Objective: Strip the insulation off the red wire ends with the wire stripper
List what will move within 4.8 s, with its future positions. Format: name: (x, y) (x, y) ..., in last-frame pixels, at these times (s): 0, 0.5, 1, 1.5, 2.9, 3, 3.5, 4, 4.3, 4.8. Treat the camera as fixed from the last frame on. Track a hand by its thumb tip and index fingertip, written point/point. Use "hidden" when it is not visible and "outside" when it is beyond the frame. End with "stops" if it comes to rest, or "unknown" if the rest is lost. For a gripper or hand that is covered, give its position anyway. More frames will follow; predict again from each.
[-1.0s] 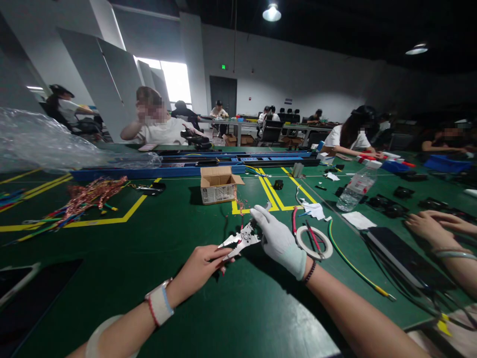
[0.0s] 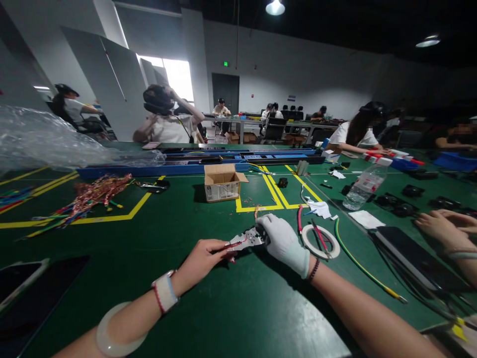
metal wire stripper: (253, 238) (252, 235) (252, 232) (251, 236) (253, 229) (258, 220) (240, 172) (234, 180) (233, 183) (255, 204)
red wire with exposed copper: (244, 242) (244, 237) (244, 234) (244, 239) (236, 237) (237, 234) (229, 229) (229, 226) (228, 223) (224, 220)
left hand: (235, 251)/(238, 260) (237, 250)/(242, 253) (234, 245)/(240, 252) (240, 251)/(243, 259) (239, 251)/(241, 251) (239, 251)/(241, 250) (235, 243)/(238, 242) (233, 241)/(236, 238) (230, 238)/(233, 235) (227, 233)/(228, 232)
right hand: (266, 234)/(258, 225) (270, 230)/(260, 224) (272, 230)/(258, 216) (272, 233)/(254, 208) (272, 229)/(263, 218) (276, 220)/(268, 211) (248, 176)/(248, 176) (237, 189)/(235, 195) (237, 192)/(233, 196) (273, 207)/(266, 193)

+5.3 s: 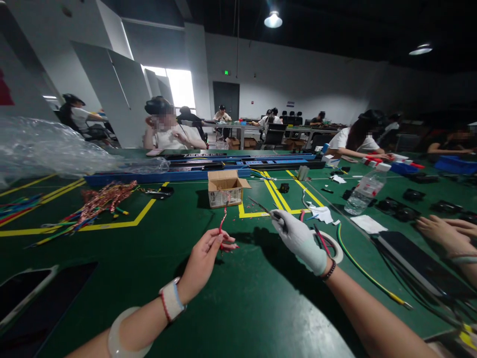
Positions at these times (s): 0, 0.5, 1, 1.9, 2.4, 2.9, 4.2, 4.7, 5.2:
metal wire stripper: (270, 214) (260, 228) (260, 224) (269, 225) (261, 232) (260, 233) (266, 228) (281, 213) (270, 232)
red wire with exposed copper: (222, 222) (225, 226) (231, 221) (234, 223) (235, 228) (238, 226) (238, 224) (231, 221) (249, 240)
left hand: (226, 233)/(227, 235) (231, 231)/(234, 234) (234, 238)/(236, 237) (233, 238)/(237, 236) (235, 241)/(240, 240) (241, 239)/(244, 241) (234, 237)/(238, 240) (227, 234)/(233, 234) (234, 248)/(241, 246)
right hand: (277, 221)/(272, 215) (266, 233)/(260, 220) (268, 232)/(263, 222) (278, 230)/(272, 223) (268, 237)/(265, 230) (265, 242)/(272, 245) (273, 237)/(264, 229) (277, 231)/(268, 219) (286, 228)/(273, 206)

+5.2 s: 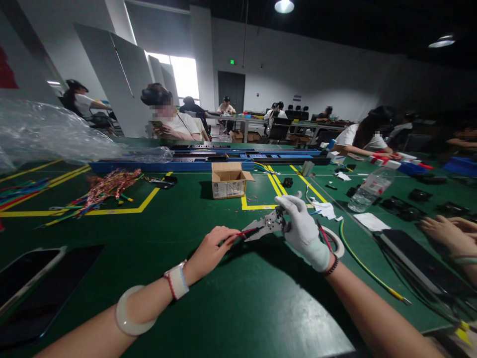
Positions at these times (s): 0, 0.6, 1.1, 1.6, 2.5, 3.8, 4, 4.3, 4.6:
metal wire stripper: (273, 224) (263, 225) (261, 228) (261, 229) (262, 229) (262, 228) (262, 228) (260, 231) (258, 231)
left hand: (236, 238)/(244, 236) (238, 234)/(241, 239) (237, 234)/(239, 241) (238, 233)/(241, 237) (239, 237)/(243, 241) (244, 249)/(247, 251) (245, 251)/(246, 253) (246, 254)/(248, 259) (246, 255)/(247, 257)
right hand: (289, 221)/(277, 199) (277, 223)/(268, 202) (274, 227)/(266, 210) (272, 232)/(265, 214) (276, 227)/(268, 218) (281, 223)/(265, 207) (282, 223)/(266, 206) (282, 227)/(263, 204) (279, 229)/(262, 202)

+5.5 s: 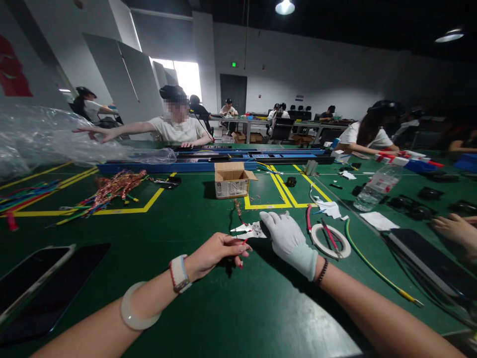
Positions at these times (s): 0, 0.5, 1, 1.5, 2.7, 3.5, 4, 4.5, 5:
metal wire stripper: (258, 231) (260, 231) (261, 231) (262, 232) (282, 210) (247, 168) (265, 183) (282, 205) (269, 212)
red wire with exposed copper: (246, 232) (247, 237) (252, 235) (253, 236) (254, 227) (256, 229) (257, 226) (258, 220) (246, 216)
left hand: (250, 250)/(250, 250) (249, 250)/(251, 249) (250, 251)/(252, 253) (250, 249)/(250, 257) (249, 247)/(251, 249) (250, 247)/(252, 250) (246, 237)/(253, 243) (252, 236)/(252, 243) (247, 229)/(244, 233)
right hand: (274, 229)/(261, 215) (274, 231)/(265, 222) (274, 224)/(261, 212) (273, 226)/(260, 212) (295, 208)/(288, 201) (254, 178)/(254, 179) (266, 195)/(263, 190) (283, 210)/(277, 202) (281, 219)/(275, 204)

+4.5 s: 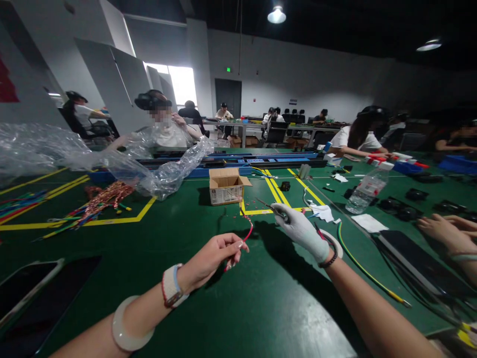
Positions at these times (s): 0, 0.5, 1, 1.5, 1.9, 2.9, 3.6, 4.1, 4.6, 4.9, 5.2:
metal wire stripper: (276, 211) (263, 219) (261, 227) (259, 226) (262, 223) (264, 241) (270, 226) (289, 204) (268, 217) (264, 225) (266, 226)
red wire with exposed copper: (251, 229) (240, 224) (236, 223) (238, 221) (239, 221) (242, 224) (240, 220) (239, 223) (236, 222) (236, 234) (242, 233)
left hand: (245, 245)/(246, 252) (241, 237)/(238, 241) (238, 236)/(235, 240) (238, 236)/(243, 235) (237, 235)/(240, 236) (236, 235)/(239, 239) (235, 229)/(239, 233) (234, 233)/(238, 235) (231, 235)/(233, 227) (232, 239)/(232, 240) (232, 240)/(232, 240)
right hand: (277, 217)/(271, 208) (275, 225)/(269, 210) (265, 231)/(266, 231) (262, 233)/(262, 234) (266, 229)/(266, 227) (263, 257)/(263, 264) (276, 236)/(270, 232) (287, 220)/(279, 207) (270, 224)/(266, 205) (273, 228)/(269, 211) (272, 229)/(268, 205)

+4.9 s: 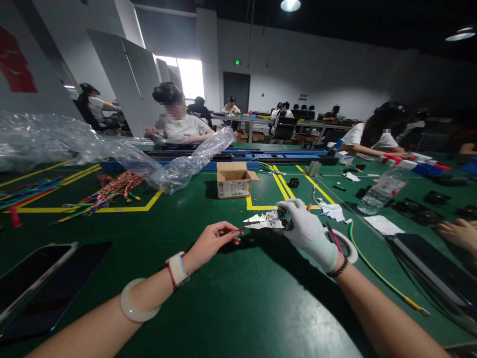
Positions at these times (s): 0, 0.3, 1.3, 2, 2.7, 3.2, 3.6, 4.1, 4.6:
metal wire stripper: (273, 221) (275, 222) (265, 228) (268, 229) (267, 230) (267, 229) (269, 226) (267, 231) (266, 232)
red wire with exposed copper: (244, 228) (250, 227) (251, 231) (253, 232) (250, 232) (249, 233) (252, 233) (253, 241) (252, 244)
left hand: (240, 233)/(240, 234) (240, 233)/(240, 234) (239, 236)/(237, 238) (239, 235)/(239, 241) (240, 236)/(238, 247) (239, 236)/(239, 248) (245, 244)/(248, 253) (252, 257)/(257, 262) (251, 260)/(254, 267)
right hand: (281, 224)/(278, 206) (281, 224)/(277, 200) (277, 228)/(271, 212) (280, 229)/(274, 215) (277, 232)/(275, 223) (276, 230)/(276, 225) (280, 223)/(273, 211) (278, 221)/(269, 209) (285, 224)/(270, 205)

